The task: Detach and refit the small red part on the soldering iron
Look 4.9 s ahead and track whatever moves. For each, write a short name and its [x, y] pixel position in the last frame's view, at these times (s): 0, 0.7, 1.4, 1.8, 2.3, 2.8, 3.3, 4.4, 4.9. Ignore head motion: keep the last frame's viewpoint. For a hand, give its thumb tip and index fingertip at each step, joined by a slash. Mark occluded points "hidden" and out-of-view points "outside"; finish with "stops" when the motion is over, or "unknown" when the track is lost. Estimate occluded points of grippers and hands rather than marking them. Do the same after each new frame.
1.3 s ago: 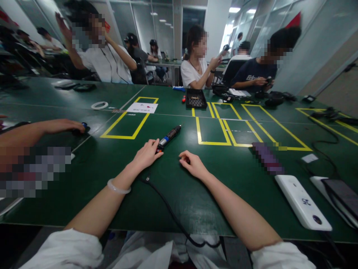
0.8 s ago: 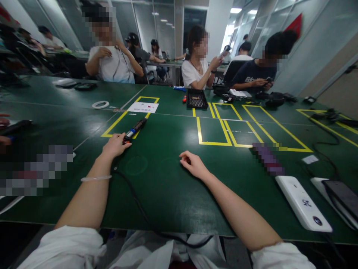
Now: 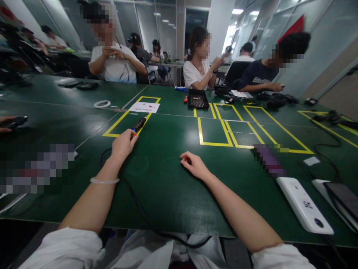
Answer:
black and blue corded soldering iron: [135, 129] [133, 131] [133, 131] [133, 131] [133, 131] [145, 133] [181, 146] [184, 149] [178, 142]
small red part: [137, 135] [180, 162] [181, 159] [182, 160] [180, 160] [179, 160] [179, 160] [177, 161] hidden
left hand: [139, 137]/[136, 135] [178, 164]/[183, 153] [180, 161]/[182, 158] [178, 158]/[179, 157] [131, 144]/[125, 136] [146, 148]/[141, 138] [174, 163]/[176, 149] [180, 167]/[181, 152] [171, 157]/[171, 144]

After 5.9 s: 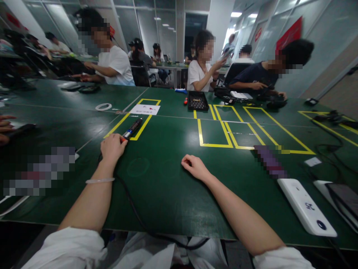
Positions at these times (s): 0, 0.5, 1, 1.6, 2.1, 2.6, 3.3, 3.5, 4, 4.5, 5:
black and blue corded soldering iron: [131, 132] [128, 133] [128, 133] [128, 133] [128, 133] [138, 134] [150, 135] [168, 141] [183, 149] [183, 148] [170, 144]
left hand: [128, 140]/[124, 140] [177, 164]/[182, 158] [177, 166]/[182, 158] [179, 163]/[181, 160] [172, 156]/[172, 153] unknown
right hand: [183, 164]/[183, 165] [178, 169]/[175, 161] [178, 167]/[178, 164] [181, 158]/[182, 166] [179, 163]/[180, 161] stops

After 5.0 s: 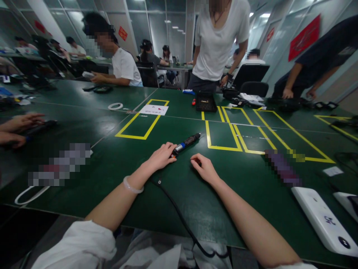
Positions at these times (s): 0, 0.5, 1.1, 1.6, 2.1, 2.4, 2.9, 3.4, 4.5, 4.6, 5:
black and blue corded soldering iron: [183, 145] [139, 132] [136, 132] [135, 132] [135, 132] [135, 132] [135, 132] [135, 131] [190, 148] [191, 149] [192, 150]
left hand: [175, 159]/[178, 146] [135, 143]/[134, 134] [133, 138]/[129, 138] [185, 163]/[189, 158] [187, 166]/[187, 162] [189, 165]/[190, 160] [182, 156]/[182, 153] [134, 142]/[127, 138] [183, 164]/[183, 152] [184, 166]/[185, 154] [186, 169]/[187, 155]
right hand: [192, 161]/[191, 161] [193, 163]/[191, 162] [192, 163]/[191, 164] [189, 168]/[187, 161] [188, 166]/[188, 164] [189, 162]/[190, 163] [188, 163]/[189, 161] [188, 164]/[189, 162] [188, 164]/[190, 163] [188, 165]/[190, 164] [186, 166]/[186, 165]

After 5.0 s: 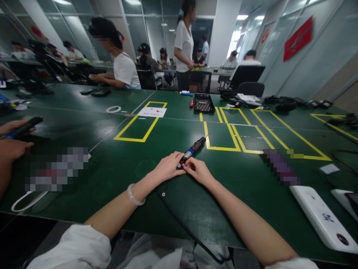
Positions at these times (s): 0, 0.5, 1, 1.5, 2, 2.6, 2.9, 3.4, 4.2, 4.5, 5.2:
black and blue corded soldering iron: [191, 152] [188, 148] [150, 135] [138, 134] [137, 133] [138, 133] [138, 133] [139, 134] stops
small red part: [183, 165] hidden hidden hidden hidden hidden hidden hidden [153, 142] [164, 149] [188, 163]
left hand: [185, 171]/[186, 156] [182, 164]/[181, 155] [146, 146]/[143, 140] [134, 145]/[128, 140] [133, 143]/[130, 141] [132, 142]/[129, 141] [133, 142]/[130, 139] [133, 142]/[129, 139] [152, 138]/[153, 134] [188, 168]/[193, 156] [189, 167]/[188, 164]

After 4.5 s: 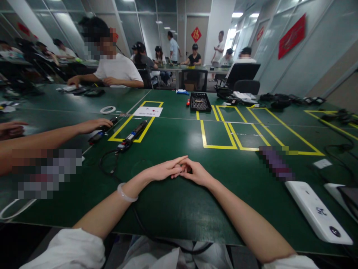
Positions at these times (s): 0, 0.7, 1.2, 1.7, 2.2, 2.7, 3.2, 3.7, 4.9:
black and blue corded soldering iron: [133, 134] [133, 134] [133, 134] [133, 134] [133, 134] [153, 137] [188, 150] [191, 150] [151, 136]
small red part: [159, 149] [183, 163] [183, 163] [183, 162] [183, 164] [181, 165] [181, 163] [180, 164] hidden
left hand: [182, 168]/[188, 156] [183, 167]/[183, 164] [182, 166]/[184, 162] [181, 163]/[181, 160] [132, 148]/[125, 141] [151, 151]/[148, 141] [180, 168]/[182, 154] [181, 170]/[184, 154] [146, 148]/[146, 137]
right hand: [181, 173]/[179, 166] [183, 167]/[184, 165] [184, 165]/[185, 163] [185, 166]/[184, 163] [185, 167]/[185, 165] [184, 167]/[184, 164] [183, 166]/[184, 166] [186, 167]/[184, 166] [187, 166]/[184, 163]

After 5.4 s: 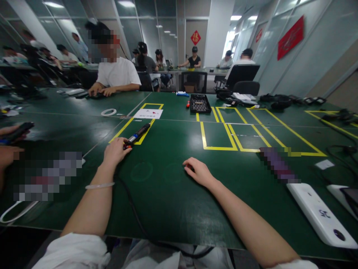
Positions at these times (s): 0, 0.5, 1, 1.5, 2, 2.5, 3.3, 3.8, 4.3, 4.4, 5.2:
black and blue corded soldering iron: [136, 136] [134, 138] [134, 138] [134, 138] [134, 138] [151, 141] [178, 147] [191, 154] [191, 153] [191, 153] [139, 136]
small red part: hidden [158, 147] [183, 165] [185, 163] [182, 165] [182, 166] [182, 165] [182, 166] hidden hidden hidden
left hand: [131, 148]/[128, 142] [158, 149]/[159, 148] [184, 168]/[184, 162] [184, 167]/[186, 163] [177, 160]/[178, 158] unknown

